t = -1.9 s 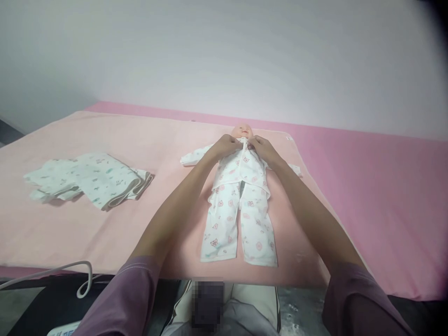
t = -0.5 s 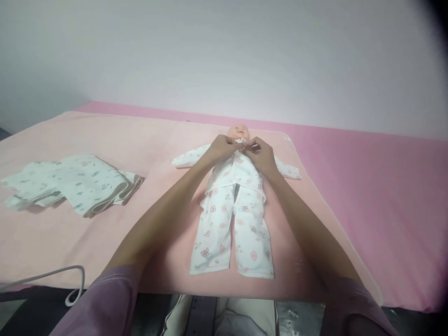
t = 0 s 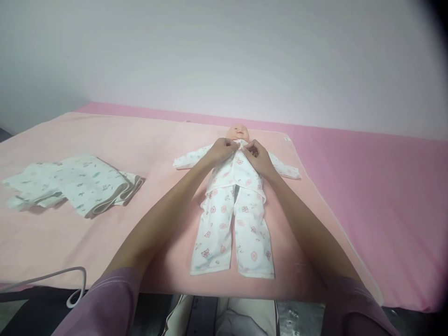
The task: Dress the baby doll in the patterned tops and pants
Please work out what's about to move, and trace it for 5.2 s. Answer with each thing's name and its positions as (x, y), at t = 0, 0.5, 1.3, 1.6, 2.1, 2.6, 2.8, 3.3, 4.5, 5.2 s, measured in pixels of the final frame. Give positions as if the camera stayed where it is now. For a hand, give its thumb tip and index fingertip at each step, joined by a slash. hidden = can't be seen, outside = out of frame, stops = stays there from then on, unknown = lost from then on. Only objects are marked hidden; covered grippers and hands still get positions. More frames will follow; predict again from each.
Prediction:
left hand: (241, 146)/(230, 152) (241, 146)/(234, 151) (238, 141)/(238, 140) (239, 138)/(238, 141) (238, 137)/(238, 139) (238, 139)/(239, 141) (241, 138)/(239, 142) (239, 137)/(237, 141) (239, 140)/(239, 142) (242, 140)/(239, 141)
right hand: (242, 147)/(247, 151) (242, 144)/(246, 153) (241, 142)/(245, 142) (241, 138)/(242, 142) (237, 138)/(243, 139) (238, 141)/(241, 142) (237, 142)/(241, 142) (239, 142)/(241, 144) (239, 138)/(242, 141) (237, 141)/(240, 144)

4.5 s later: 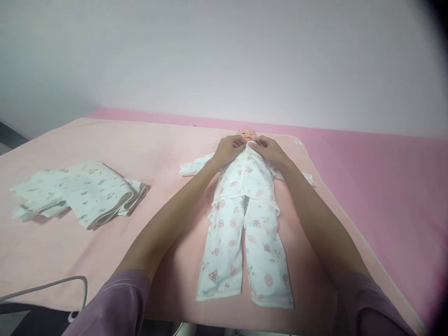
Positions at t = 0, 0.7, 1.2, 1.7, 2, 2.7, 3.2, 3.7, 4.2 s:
left hand: (248, 144)/(248, 147) (252, 145)/(249, 146) (247, 142)/(246, 144) (246, 143)/(245, 144) (248, 144)/(247, 148) (240, 160)/(246, 156) (242, 187)/(242, 167) outside/(198, 327) outside/(203, 320)
right hand: (249, 143)/(252, 145) (247, 146)/(249, 149) (249, 146)/(248, 147) (249, 143)/(249, 146) (249, 147)/(250, 143) (250, 196)/(249, 191) outside outside/(229, 333) outside

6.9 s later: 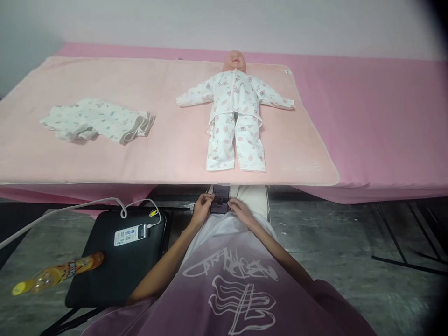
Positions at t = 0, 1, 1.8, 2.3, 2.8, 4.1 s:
right hand: (228, 202)/(228, 206) (232, 194)/(231, 195) (230, 191)/(232, 190) (226, 174)/(227, 172) (225, 189)/(229, 182) (226, 192)/(230, 185)

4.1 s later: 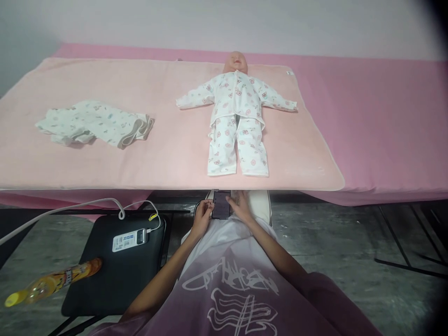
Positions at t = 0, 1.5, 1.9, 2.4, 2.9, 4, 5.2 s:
left hand: (213, 204)/(213, 203) (215, 203)/(213, 204) (213, 203)/(212, 204) (204, 215)/(206, 222) (230, 79)/(224, 90) (231, 89)/(225, 92) (234, 80)/(224, 82)
right hand: (228, 196)/(232, 188) (229, 204)/(232, 192) (230, 203)/(232, 192) (248, 224)/(246, 226) (241, 77)/(243, 87) (233, 93)/(236, 94) (238, 76)/(242, 82)

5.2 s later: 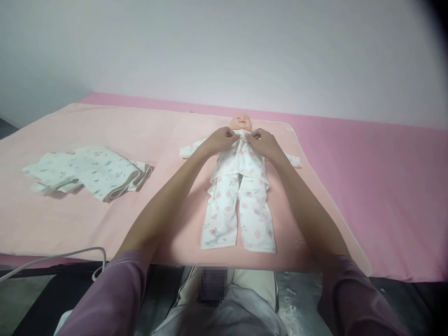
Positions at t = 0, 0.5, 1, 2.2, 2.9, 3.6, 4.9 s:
left hand: (241, 141)/(231, 143) (240, 140)/(229, 141) (239, 139)/(227, 140) (238, 138)/(232, 141) (241, 138)/(234, 141) (241, 137)/(235, 140) (242, 131)/(237, 136)

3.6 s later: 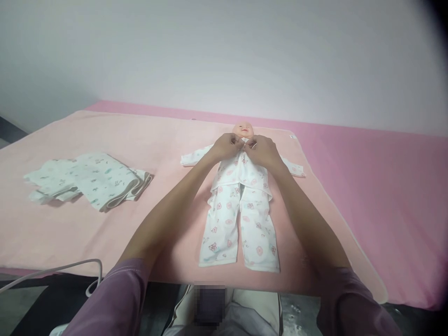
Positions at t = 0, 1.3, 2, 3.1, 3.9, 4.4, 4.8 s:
left hand: (243, 145)/(237, 148) (244, 139)/(239, 144) (244, 140)/(242, 141) (240, 171)/(234, 159) (195, 310)/(189, 300) (207, 297)/(205, 287) (204, 289)/(205, 289)
right hand: (245, 148)/(247, 149) (245, 139)/(248, 142) (243, 142)/(246, 144) (252, 173)/(254, 161) (261, 311)/(262, 306) (222, 299)/(228, 290) (226, 294)/(228, 289)

